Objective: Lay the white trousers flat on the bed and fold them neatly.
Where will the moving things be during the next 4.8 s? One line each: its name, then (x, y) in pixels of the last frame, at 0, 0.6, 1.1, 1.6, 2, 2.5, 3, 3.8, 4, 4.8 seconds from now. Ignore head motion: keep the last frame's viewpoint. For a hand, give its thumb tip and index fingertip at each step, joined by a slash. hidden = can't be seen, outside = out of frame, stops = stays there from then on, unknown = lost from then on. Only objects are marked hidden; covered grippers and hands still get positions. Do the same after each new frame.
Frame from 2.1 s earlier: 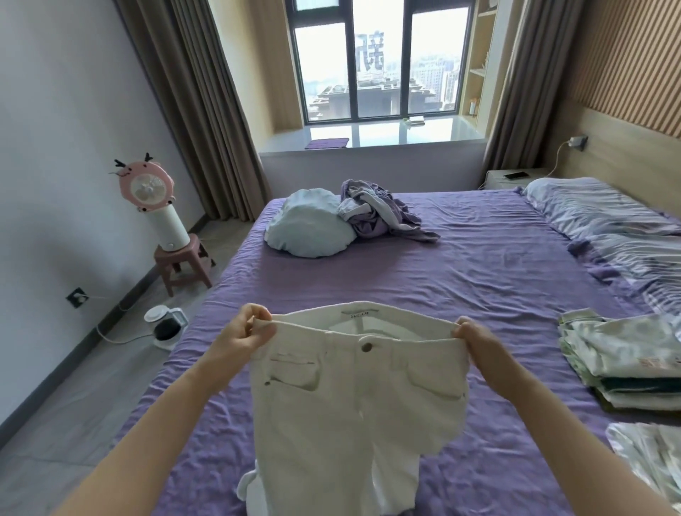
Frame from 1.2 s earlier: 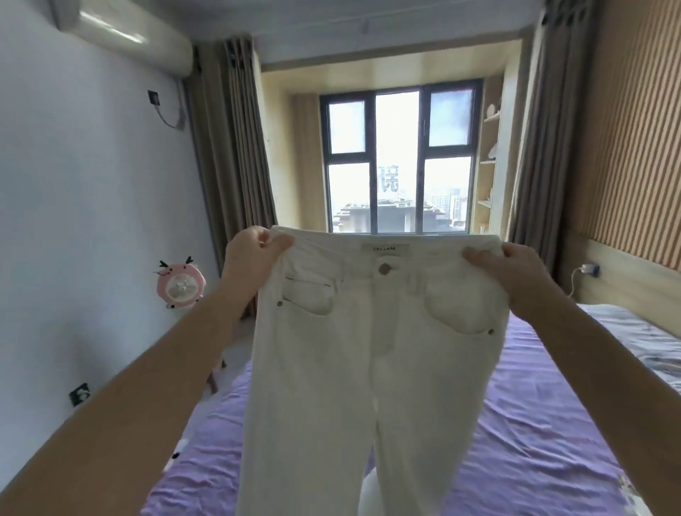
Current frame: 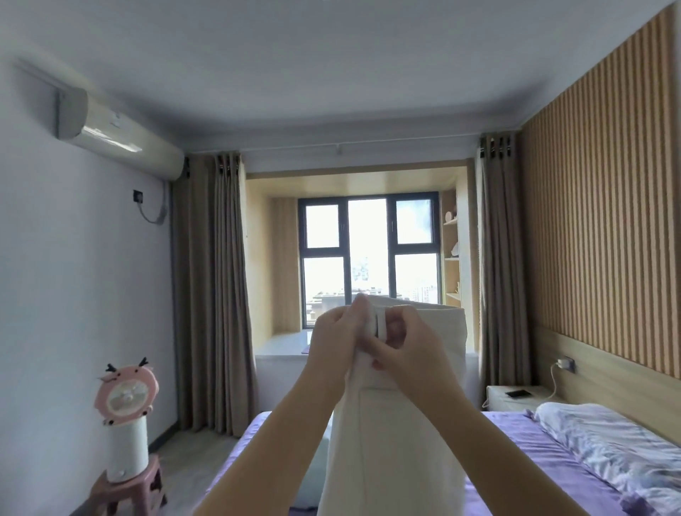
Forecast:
white trousers: (394, 447) (394, 462) outside outside outside outside outside outside outside outside
left hand: (372, 298)/(380, 330) (367, 296)/(377, 311) (328, 326)/(313, 342) (463, 480)/(434, 466) outside/(328, 515) (341, 515)/(252, 511) outside outside outside outside
right hand: (360, 333)/(373, 322) (433, 413)/(431, 369) (406, 403)/(415, 380) outside/(390, 495) outside outside outside outside outside outside

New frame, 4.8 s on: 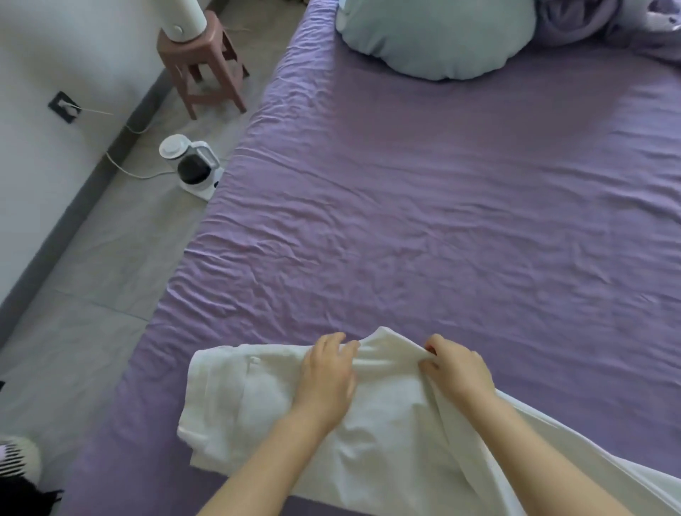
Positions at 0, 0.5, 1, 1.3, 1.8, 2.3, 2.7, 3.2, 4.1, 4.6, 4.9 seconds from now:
white trousers: (394, 426) (440, 459) outside (660, 508) (562, 440) (596, 455) outside outside (650, 492) outside (631, 478)
left hand: (346, 379)/(354, 351) (533, 436)/(520, 393) (659, 478)/(635, 460) outside outside outside outside outside outside outside outside
right hand: (428, 354)/(431, 351) (613, 464)/(608, 461) outside outside outside outside outside outside outside outside outside

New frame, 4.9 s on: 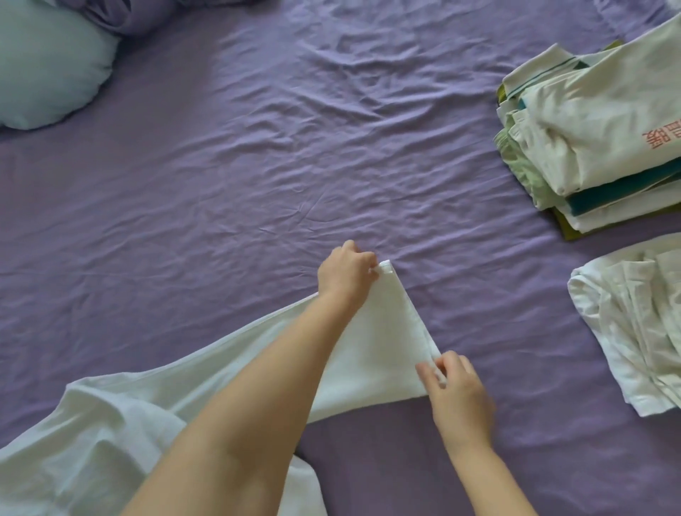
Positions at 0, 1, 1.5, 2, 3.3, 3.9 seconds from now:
white trousers: (138, 431) (111, 468) (52, 493) (135, 458) (175, 447) (168, 411)
left hand: (375, 268)/(373, 263) (201, 491)/(212, 483) outside (111, 397)/(131, 371) (196, 344)/(202, 344) (300, 294)/(296, 295)
right hand: (425, 361)/(439, 375) outside/(232, 512) outside (186, 477)/(186, 455) (326, 301)/(334, 283) (390, 301)/(413, 276)

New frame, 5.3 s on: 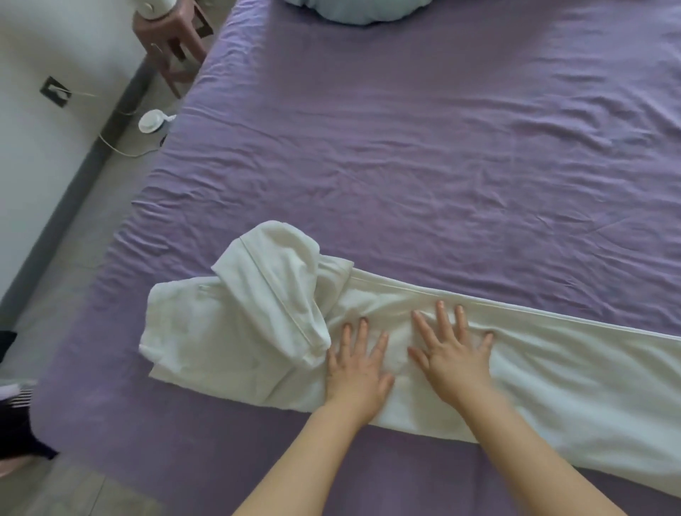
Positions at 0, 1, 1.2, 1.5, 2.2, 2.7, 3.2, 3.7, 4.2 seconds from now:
white trousers: (388, 351) (338, 380) (357, 391) (437, 394) (438, 340) (404, 352) (376, 357) stops
left hand: (390, 368)/(382, 325) (321, 319)/(329, 286) (416, 286)/(401, 277) (653, 258)/(614, 258) outside (583, 329)/(577, 308) (493, 362)/(484, 328) (472, 347)/(457, 290) (372, 297)/(360, 264)
right hand: (409, 342)/(416, 307) (341, 318)/(334, 294) (433, 278)/(445, 236) (600, 383)/outside outside outside outside/(674, 336) (539, 366)/(555, 329) (428, 354)/(443, 313)

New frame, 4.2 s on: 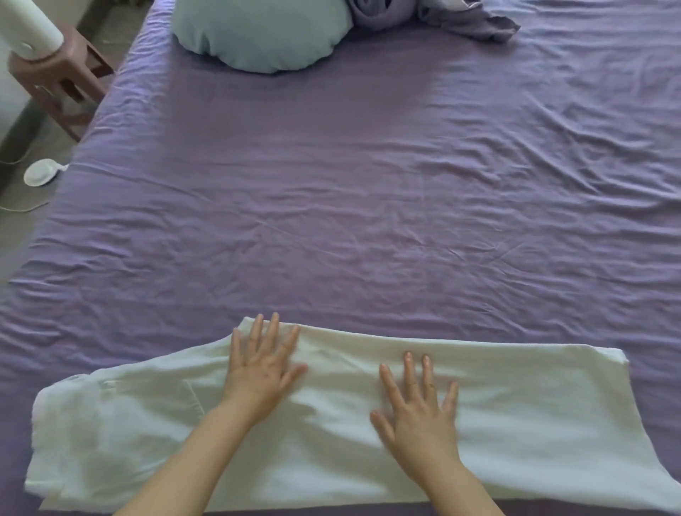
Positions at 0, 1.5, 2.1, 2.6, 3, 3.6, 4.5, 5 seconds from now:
white trousers: (325, 415) (325, 415) (328, 412) (325, 414) (331, 414) (319, 417) (338, 418) (425, 424)
left hand: (306, 359)/(293, 320) (264, 456)/(281, 429) (272, 459)/(268, 459) outside/(263, 511) (292, 476)/(296, 469) outside/(401, 466) (467, 451)/(472, 441) (501, 344)/(481, 338)
right hand: (372, 407)/(381, 359) (388, 421)/(416, 395) outside/(353, 488) (394, 499)/(359, 461) (378, 487)/(375, 466) (484, 387)/(481, 357) (629, 455)/(643, 468) (642, 439)/(659, 467)

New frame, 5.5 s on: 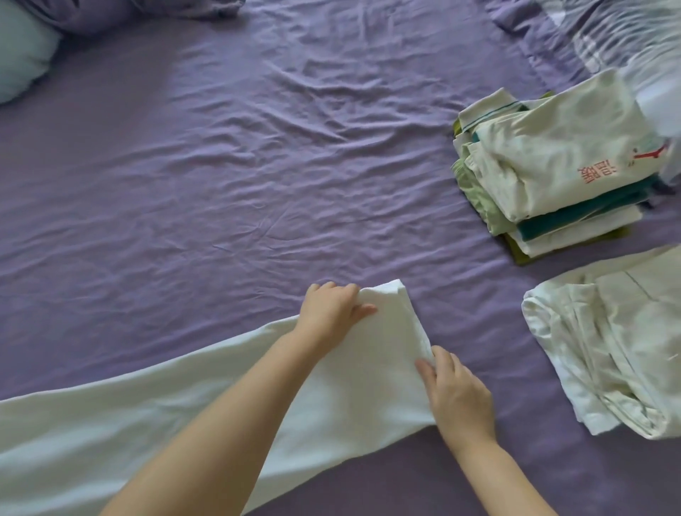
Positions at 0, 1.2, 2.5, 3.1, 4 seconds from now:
white trousers: (176, 415) (129, 467) outside outside (211, 445)
left hand: (372, 300)/(350, 297) outside outside outside (114, 507)/(61, 463)
right hand: (418, 377)/(433, 369) outside outside outside (157, 486)/(152, 426)

